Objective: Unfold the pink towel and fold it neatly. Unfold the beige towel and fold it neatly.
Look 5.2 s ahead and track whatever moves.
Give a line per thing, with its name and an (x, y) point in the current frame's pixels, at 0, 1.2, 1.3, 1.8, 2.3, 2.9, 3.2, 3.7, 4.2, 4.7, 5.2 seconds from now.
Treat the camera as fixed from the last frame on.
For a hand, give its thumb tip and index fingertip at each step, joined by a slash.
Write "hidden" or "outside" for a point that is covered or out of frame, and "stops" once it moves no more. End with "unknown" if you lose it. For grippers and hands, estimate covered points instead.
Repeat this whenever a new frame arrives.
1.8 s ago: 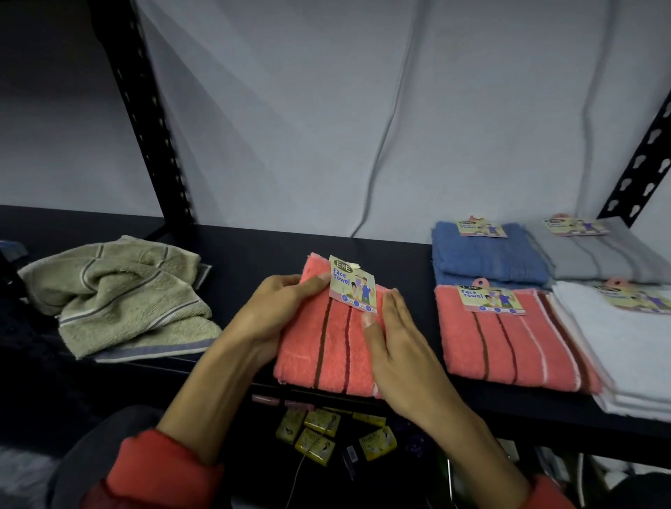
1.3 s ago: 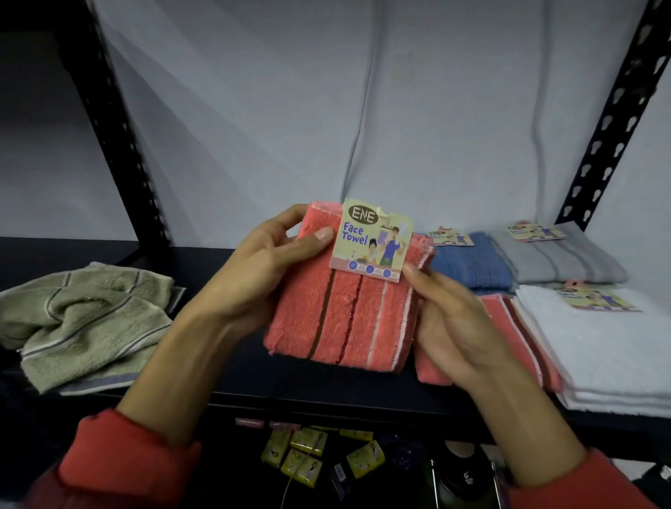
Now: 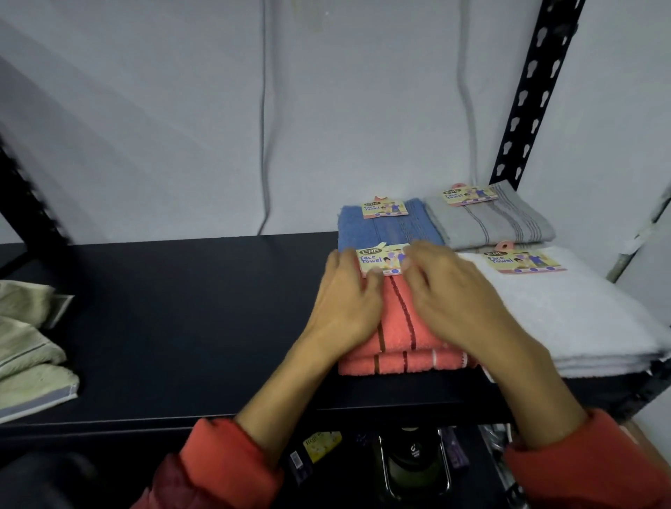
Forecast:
pink striped face towel: (398, 310) (187, 348) stops
beige striped face towel: (26, 367) (26, 367) (2, 364) (132, 320) (252, 303) (288, 304) (260, 315) (289, 274) (249, 293) (237, 314) (257, 313)
beige striped face towel: (23, 301) (23, 301) (23, 301) outside outside outside outside stops
left hand: (374, 265)/(362, 251) (75, 343)/(45, 338) (48, 347)/(43, 357) (156, 273)/(163, 251) (143, 275)/(137, 264) (40, 259)/(46, 255) (121, 280)/(124, 279) (62, 238)/(68, 229) (84, 293)/(94, 256) (41, 301)/(23, 316) (88, 299)/(95, 255)
right hand: (409, 261)/(405, 256) (195, 352)/(206, 320) (193, 352)/(205, 319) (144, 349)/(161, 294) (243, 267)/(235, 270) (274, 272)/(267, 277) (242, 314)/(250, 318) (318, 221)/(324, 230) (254, 350)/(260, 340) (300, 290)/(306, 286) (204, 238)/(206, 240)

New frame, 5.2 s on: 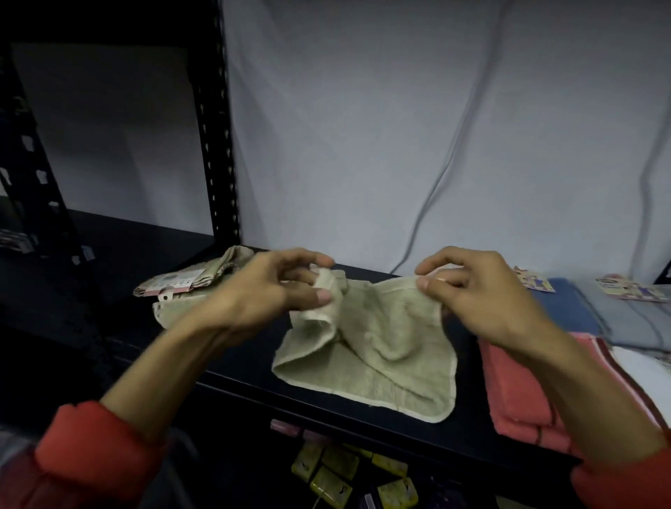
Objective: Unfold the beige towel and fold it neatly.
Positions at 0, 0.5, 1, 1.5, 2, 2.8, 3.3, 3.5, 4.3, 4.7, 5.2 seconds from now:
beige striped face towel: (372, 344) (378, 349) (366, 328) (387, 359) (397, 354) (412, 341) (393, 227) (375, 250) (348, 333) (355, 334) (354, 333)
left hand: (331, 305)/(333, 271) (376, 345)/(373, 328) (392, 344)/(382, 333) (315, 267)/(328, 262) (335, 273)/(345, 276) (315, 274)/(316, 266) (295, 168)/(297, 162) (269, 200)/(272, 195) (276, 307)/(272, 299) (293, 320)/(285, 301) (285, 320)/(276, 311)
right hand: (417, 279)/(420, 281) (418, 343)/(407, 338) (387, 379)/(402, 363) (448, 363)/(450, 360) (493, 349)/(497, 341) (531, 322)/(534, 312) (521, 186)/(517, 179) (481, 238)/(478, 234) (421, 347)/(412, 353) (365, 296)/(354, 262) (404, 267)/(397, 261)

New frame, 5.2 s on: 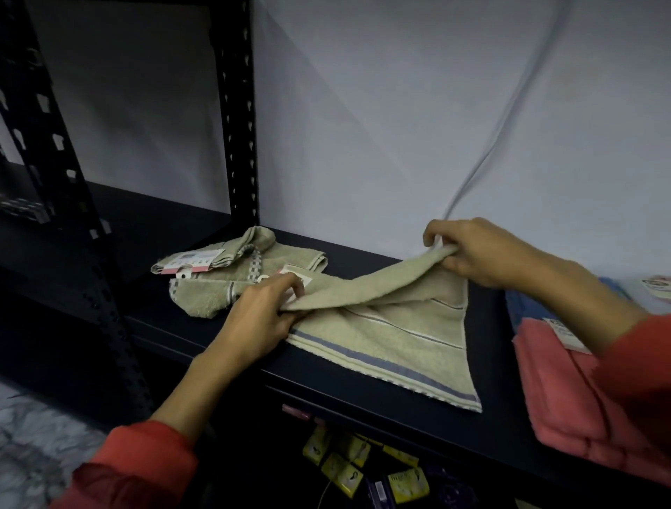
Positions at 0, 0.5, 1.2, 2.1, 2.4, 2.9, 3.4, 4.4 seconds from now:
beige striped face towel: (383, 325) (369, 339) (366, 341) (358, 336) (357, 335) (356, 344) (356, 344) (376, 362)
left hand: (309, 308)/(301, 297) (273, 320)/(279, 308) (273, 338)/(267, 333) (338, 337)/(336, 339) (339, 355)/(340, 346) (329, 301)/(331, 285) (298, 290)/(305, 275) (343, 310)/(321, 315)
right hand: (440, 258)/(434, 251) (456, 375)/(463, 387) (455, 399)/(463, 418) (376, 354)/(372, 360) (368, 354)/(373, 375) (375, 325)/(390, 303) (330, 304)/(340, 286) (430, 349)/(419, 314)

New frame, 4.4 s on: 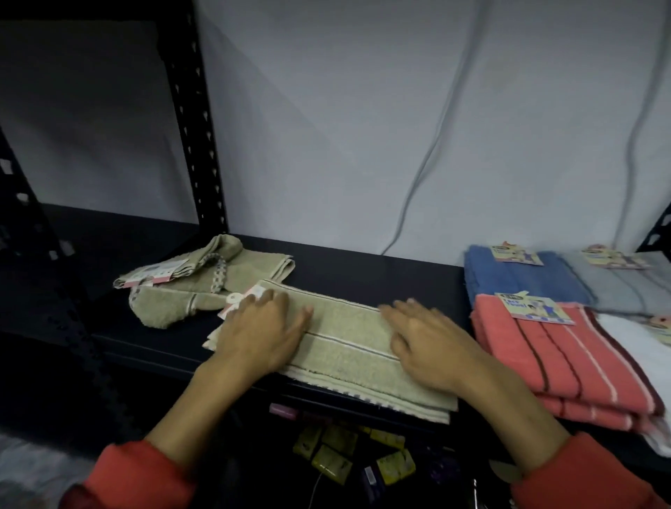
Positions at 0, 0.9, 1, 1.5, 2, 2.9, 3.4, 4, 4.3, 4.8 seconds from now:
beige striped face towel: (344, 348) (368, 338) (367, 346) (366, 351) (367, 352) (360, 365) (362, 365) (367, 358) (366, 364) (351, 325)
left hand: (310, 303)/(292, 311) (367, 324)/(356, 295) (360, 343)/(354, 312) (361, 458)/(364, 396) (345, 422)/(344, 394) (300, 418)/(311, 391) (323, 421)/(329, 394) (326, 374)/(316, 359) (320, 341)/(312, 325) (311, 268)/(314, 275)
right hand: (393, 330)/(383, 300) (392, 380)/(392, 350) (395, 388)/(396, 357) (405, 431)/(399, 387) (414, 414)/(402, 397) (417, 418)/(400, 381) (426, 402)/(413, 373) (424, 398)/(407, 370) (423, 370)/(404, 355) (379, 270)/(377, 273)

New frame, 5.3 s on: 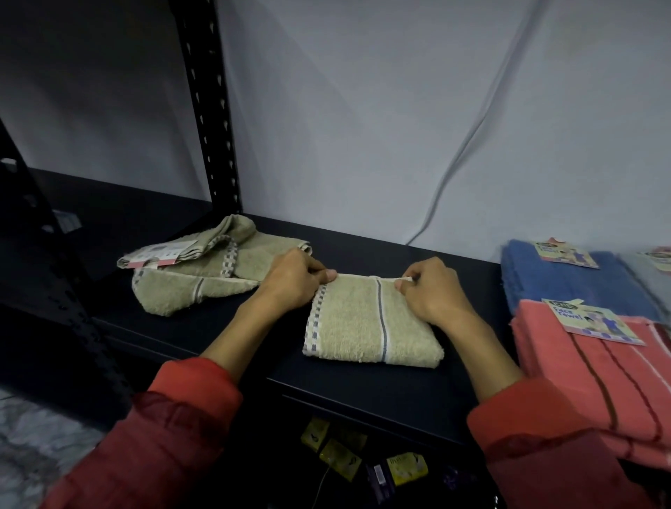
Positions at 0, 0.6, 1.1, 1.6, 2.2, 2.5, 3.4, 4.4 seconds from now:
beige striped face towel: (369, 320) (383, 318) (371, 326) (371, 326) (371, 326) (387, 346) (370, 330) (386, 347)
left hand: (335, 270)/(329, 273) (366, 290)/(359, 289) (358, 289)/(355, 275) (348, 308)/(340, 278) (375, 310)/(364, 279) (424, 408)/(424, 356) (319, 253)/(324, 278) (368, 310)/(347, 268)
right hand: (400, 278)/(401, 282) (399, 277)/(405, 284) (370, 290)/(369, 275) (409, 313)/(407, 289) (412, 325)/(414, 295) (445, 313)/(426, 323) (410, 314)/(403, 294) (424, 337)/(427, 300)

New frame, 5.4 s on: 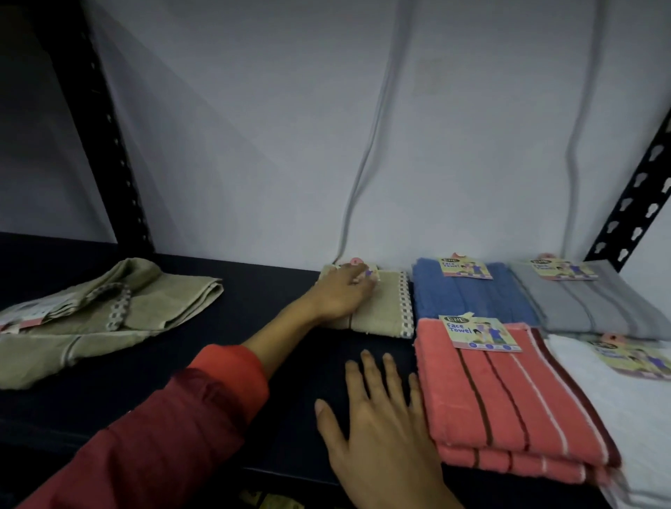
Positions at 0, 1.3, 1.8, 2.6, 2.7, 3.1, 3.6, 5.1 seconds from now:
beige striped face towel: (105, 315) (105, 315) (107, 320) (209, 357) (216, 355) (197, 360) (206, 362) (246, 367)
left hand: (374, 279)/(368, 267) (270, 316)/(267, 290) (203, 319)/(192, 298) (141, 355)/(113, 324) (117, 351)/(98, 338) (44, 367)/(24, 378) (185, 367)/(185, 354) (204, 316)/(215, 314)
right hand: (324, 419)/(354, 400) (333, 285)/(348, 271) (286, 290)/(299, 281) (248, 370)/(274, 344) (264, 365)/(292, 365) (263, 376)/(286, 389) (195, 360)/(194, 338) (292, 414)/(282, 420)

